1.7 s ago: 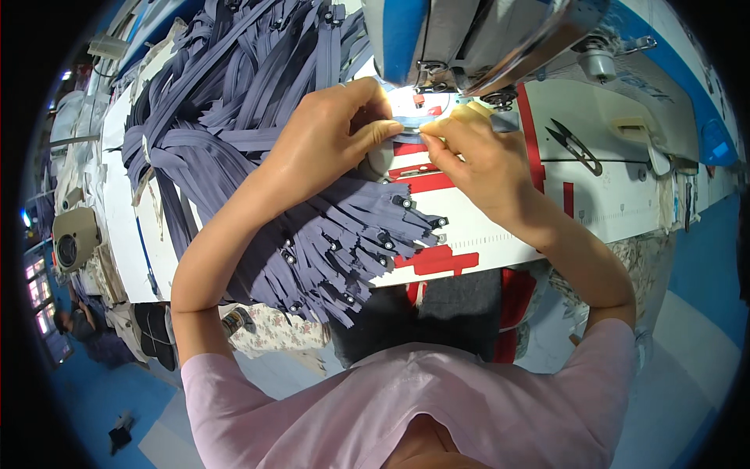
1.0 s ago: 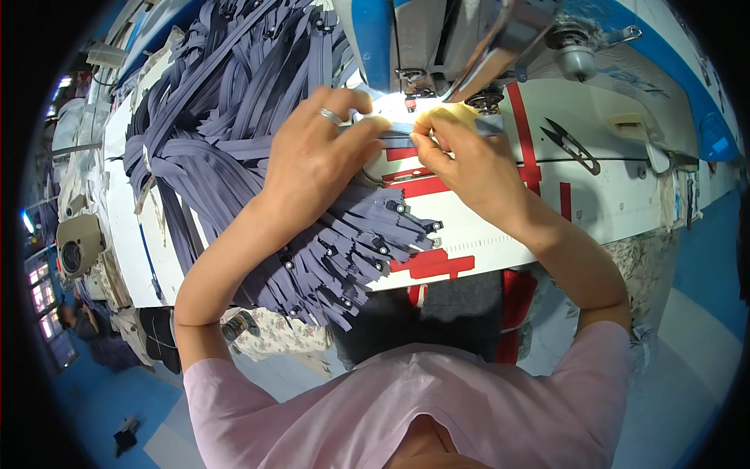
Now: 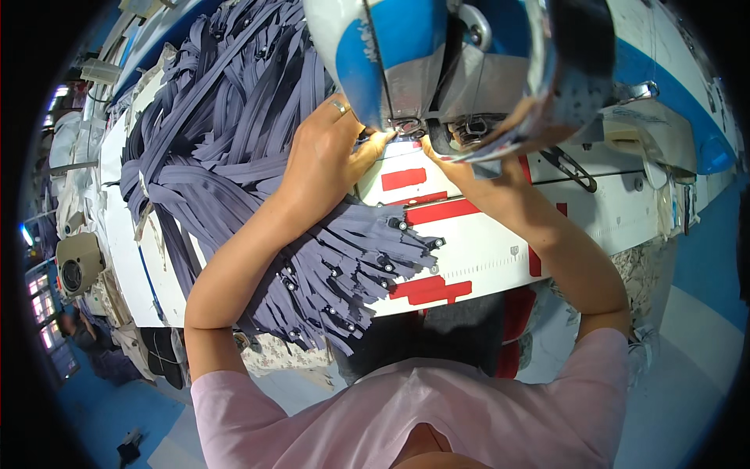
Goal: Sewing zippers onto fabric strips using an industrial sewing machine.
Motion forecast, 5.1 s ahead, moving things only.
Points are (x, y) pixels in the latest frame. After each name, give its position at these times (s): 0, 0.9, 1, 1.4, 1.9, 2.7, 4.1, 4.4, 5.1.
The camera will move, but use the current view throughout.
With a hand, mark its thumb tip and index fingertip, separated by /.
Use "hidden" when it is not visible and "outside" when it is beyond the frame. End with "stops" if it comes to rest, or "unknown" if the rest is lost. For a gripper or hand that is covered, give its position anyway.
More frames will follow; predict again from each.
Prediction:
gray-purple zipper: (265, 168) (265, 169) (265, 168) (264, 170) (262, 168) (264, 167) (227, 136) hidden hidden
gray-purple zipper: hidden hidden hidden hidden hidden hidden (306, 177) (337, 191) (259, 190)
left hand: (376, 142)/(363, 132) (370, 148)/(370, 118) unknown
right hand: (427, 151)/(432, 139) (453, 149)/(439, 136) (452, 150)/(438, 137) (452, 154)/(443, 136) (447, 159)/(440, 132) (444, 155)/(436, 133) (436, 175)/(434, 161) (399, 211)/(405, 195) (380, 197)/(387, 190)

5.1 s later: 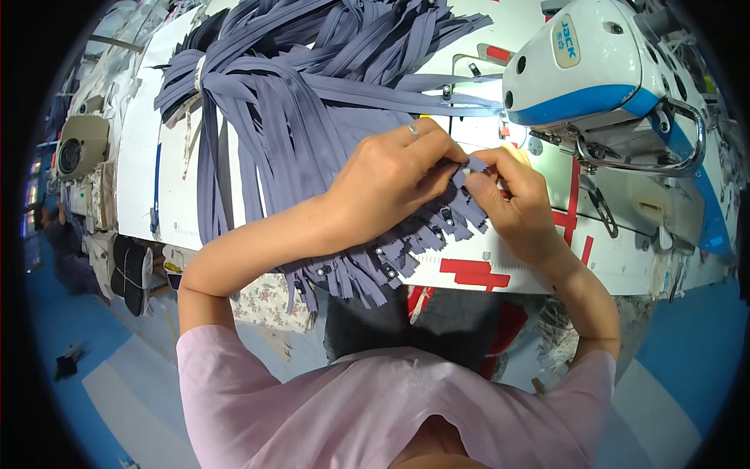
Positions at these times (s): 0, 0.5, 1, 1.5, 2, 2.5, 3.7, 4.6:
gray-purple zipper: (340, 124) (364, 122) (347, 100) (354, 105) (358, 101) (357, 99) stops
left hand: (448, 171)/(454, 155) (483, 170)/(475, 157) (465, 145)/(467, 133) (475, 149)/(477, 138) (474, 135)/(471, 122) (474, 129)/(462, 119) (462, 125)/(471, 106) (461, 126)/(472, 109)
right hand: (470, 174)/(471, 172) (496, 163)/(492, 166) (496, 151)/(494, 157) (500, 174)/(500, 152) (509, 150)/(520, 144) (503, 145)/(511, 137) (511, 142)/(514, 131) (509, 151)/(512, 131)

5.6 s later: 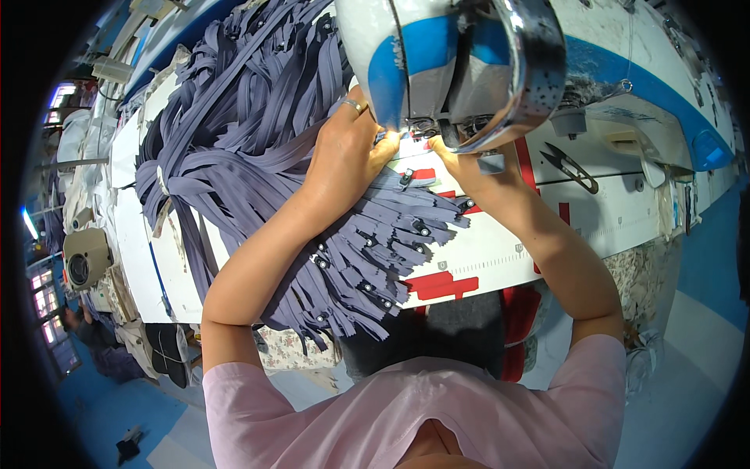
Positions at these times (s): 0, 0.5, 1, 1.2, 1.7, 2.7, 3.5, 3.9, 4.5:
gray-purple zipper: hidden hidden (290, 173) (282, 163) (291, 150) (286, 158) stops
left hand: (388, 145)/(388, 123) (381, 127)/(376, 112) (422, 188)/(399, 175) (429, 181)/(411, 162) (425, 165)/(407, 150) (400, 156)/(396, 149) (404, 141)/(381, 136) (399, 136)/(383, 127) (389, 146)/(388, 123)
right hand: (454, 156)/(445, 128) (435, 171)/(444, 162) (436, 173)/(440, 172) (450, 165)/(451, 161) (448, 154)/(445, 146) (440, 159)/(446, 142) (441, 142)/(445, 130) stops

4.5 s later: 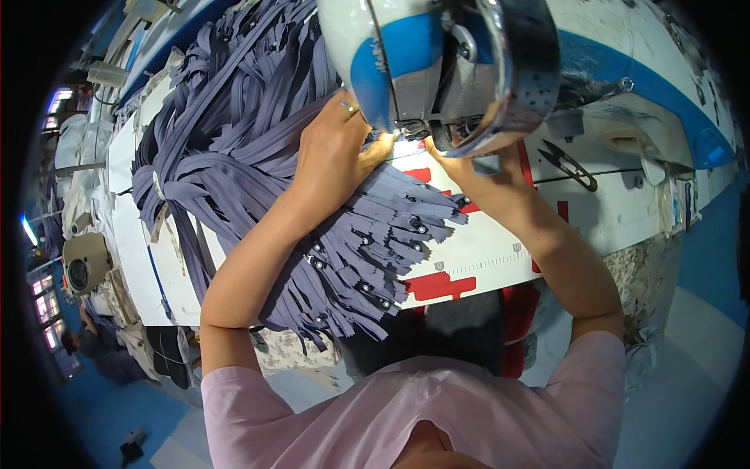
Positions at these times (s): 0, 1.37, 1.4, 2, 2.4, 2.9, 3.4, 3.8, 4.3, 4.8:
gray-purple zipper: (278, 162) (277, 159) (277, 159) (276, 159) (276, 159) (276, 156) (261, 154) hidden hidden hidden
gray-purple zipper: hidden hidden hidden hidden hidden hidden (362, 163) (279, 171) (285, 173) (287, 174)
left hand: (380, 145)/(379, 122) (376, 144)/(370, 118) (376, 145)/(370, 119) (375, 144)/(370, 121) (376, 142)/(371, 121) (380, 146)/(375, 123) (356, 123)/(360, 111) (392, 161)/(388, 147) (409, 164)/(405, 146) (411, 160)/(402, 145)
right hand: (435, 144)/(439, 132) (432, 148)/(441, 142) (432, 149)/(441, 142) (430, 149)/(439, 141) (432, 148)/(445, 142) (420, 147)/(428, 134) (440, 171)/(444, 152) (449, 177)/(447, 157) (447, 162)/(448, 145) (447, 160)/(449, 148)

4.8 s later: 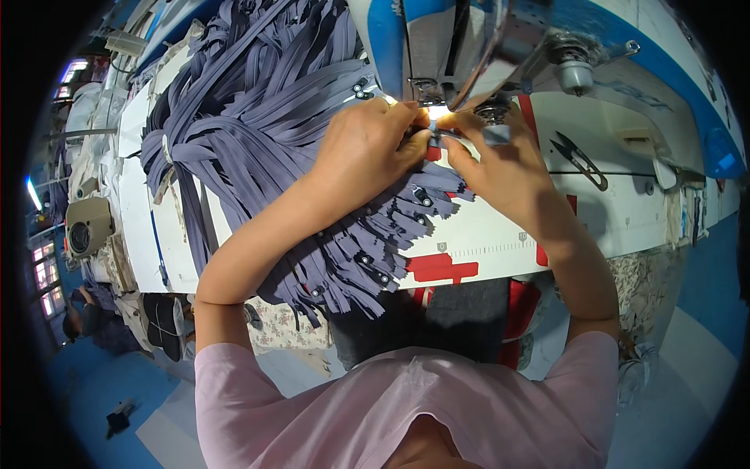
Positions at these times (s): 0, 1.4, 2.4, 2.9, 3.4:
left hand: (423, 139)/(414, 124) (401, 124)/(387, 114) (401, 130)/(396, 104) (401, 123)/(392, 99) (399, 131)/(383, 115)
right hand: (458, 142)/(462, 130) (446, 127)/(441, 105) (451, 143)/(437, 112) (456, 143)/(434, 111) (465, 147)/(434, 117)

